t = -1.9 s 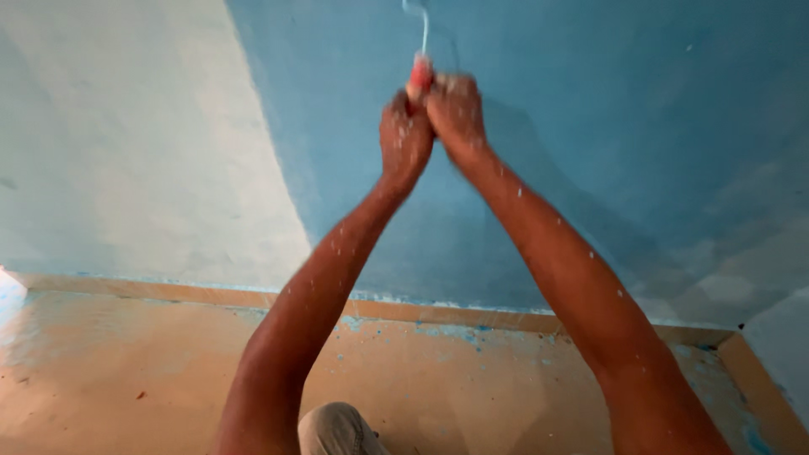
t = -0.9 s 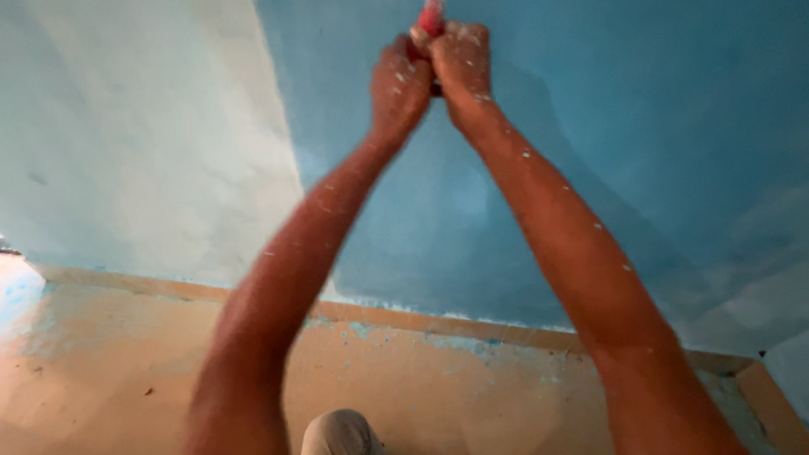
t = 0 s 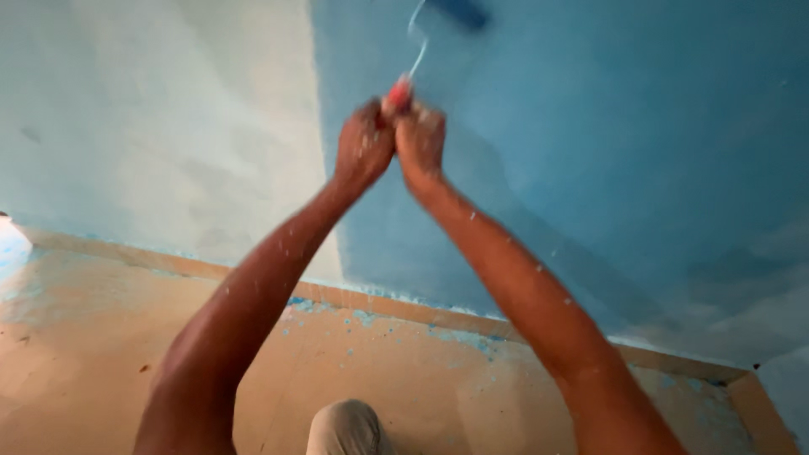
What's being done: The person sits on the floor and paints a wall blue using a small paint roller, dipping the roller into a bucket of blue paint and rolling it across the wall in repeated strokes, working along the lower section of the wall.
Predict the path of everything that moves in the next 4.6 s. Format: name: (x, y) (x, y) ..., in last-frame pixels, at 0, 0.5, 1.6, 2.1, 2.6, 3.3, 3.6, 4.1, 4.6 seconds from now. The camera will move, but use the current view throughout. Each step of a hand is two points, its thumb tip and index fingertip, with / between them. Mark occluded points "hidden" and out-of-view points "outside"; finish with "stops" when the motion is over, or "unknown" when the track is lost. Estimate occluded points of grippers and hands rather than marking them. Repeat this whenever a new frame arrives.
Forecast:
small paint roller with red handle: (422, 48) (439, 3) (412, 9) (381, 78) (392, 10) (373, 54) (370, 3) (364, 36) (362, 36)
left hand: (402, 107)/(398, 113) (423, 65)/(424, 63) (392, 78)/(393, 92) (367, 136)/(375, 131) (377, 66)/(386, 81) (361, 110)/(372, 114) (364, 37)/(373, 52) (354, 96)/(364, 98) (355, 94)/(370, 105)
right hand: (398, 102)/(395, 109) (415, 47)/(419, 64) (380, 74)/(394, 95) (361, 127)/(367, 140) (373, 62)/(387, 72) (355, 104)/(367, 116) (357, 39)/(373, 61) (348, 99)/(361, 113) (349, 94)/(358, 108)

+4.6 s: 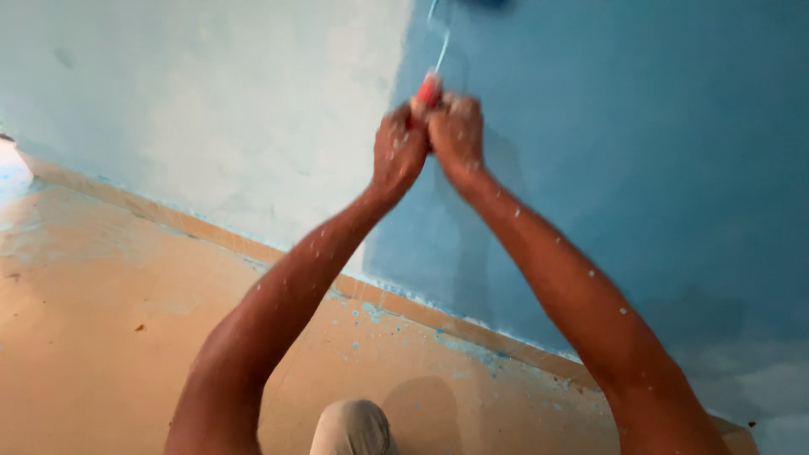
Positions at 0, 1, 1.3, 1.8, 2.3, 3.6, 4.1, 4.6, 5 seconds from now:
small paint roller with red handle: (446, 38) (421, 14) (423, 35) (403, 261) (478, 451) (482, 448) (481, 442) (488, 441) (496, 441)
left hand: (428, 95)/(435, 107) (424, 12)/(431, 29) (406, 91)/(417, 103) (392, 317)/(397, 315) outside outside outside stops
right hand: (419, 93)/(424, 108) (421, 9)/(429, 26) (394, 81)/(412, 92) (388, 306)/(391, 313) outside outside outside outside outside

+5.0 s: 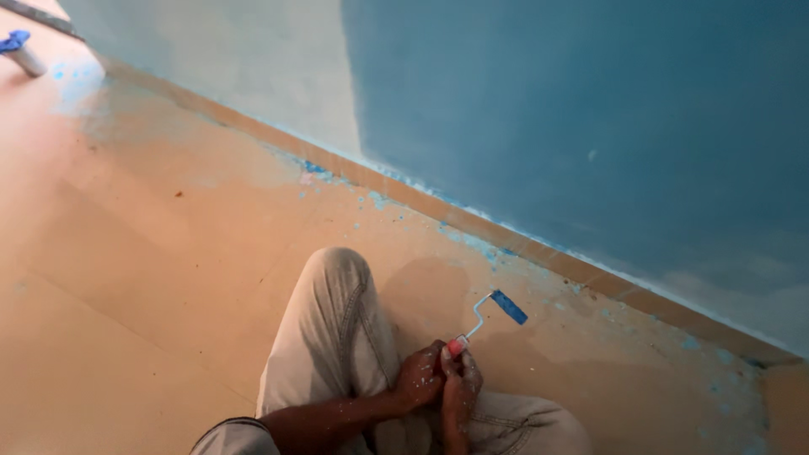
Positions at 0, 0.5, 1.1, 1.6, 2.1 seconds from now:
small paint roller with red handle: (482, 321) (489, 324) (474, 332) (459, 332) (452, 328)
left hand: (449, 361)/(445, 353) (451, 367)/(452, 356) (446, 377)/(449, 364) (432, 377)/(438, 366) (427, 374)/(431, 364)
right hand: (445, 350)/(450, 345) (454, 356)/(461, 352) (439, 365)/(447, 360) (427, 363)/(434, 360) (424, 361)/(429, 357)

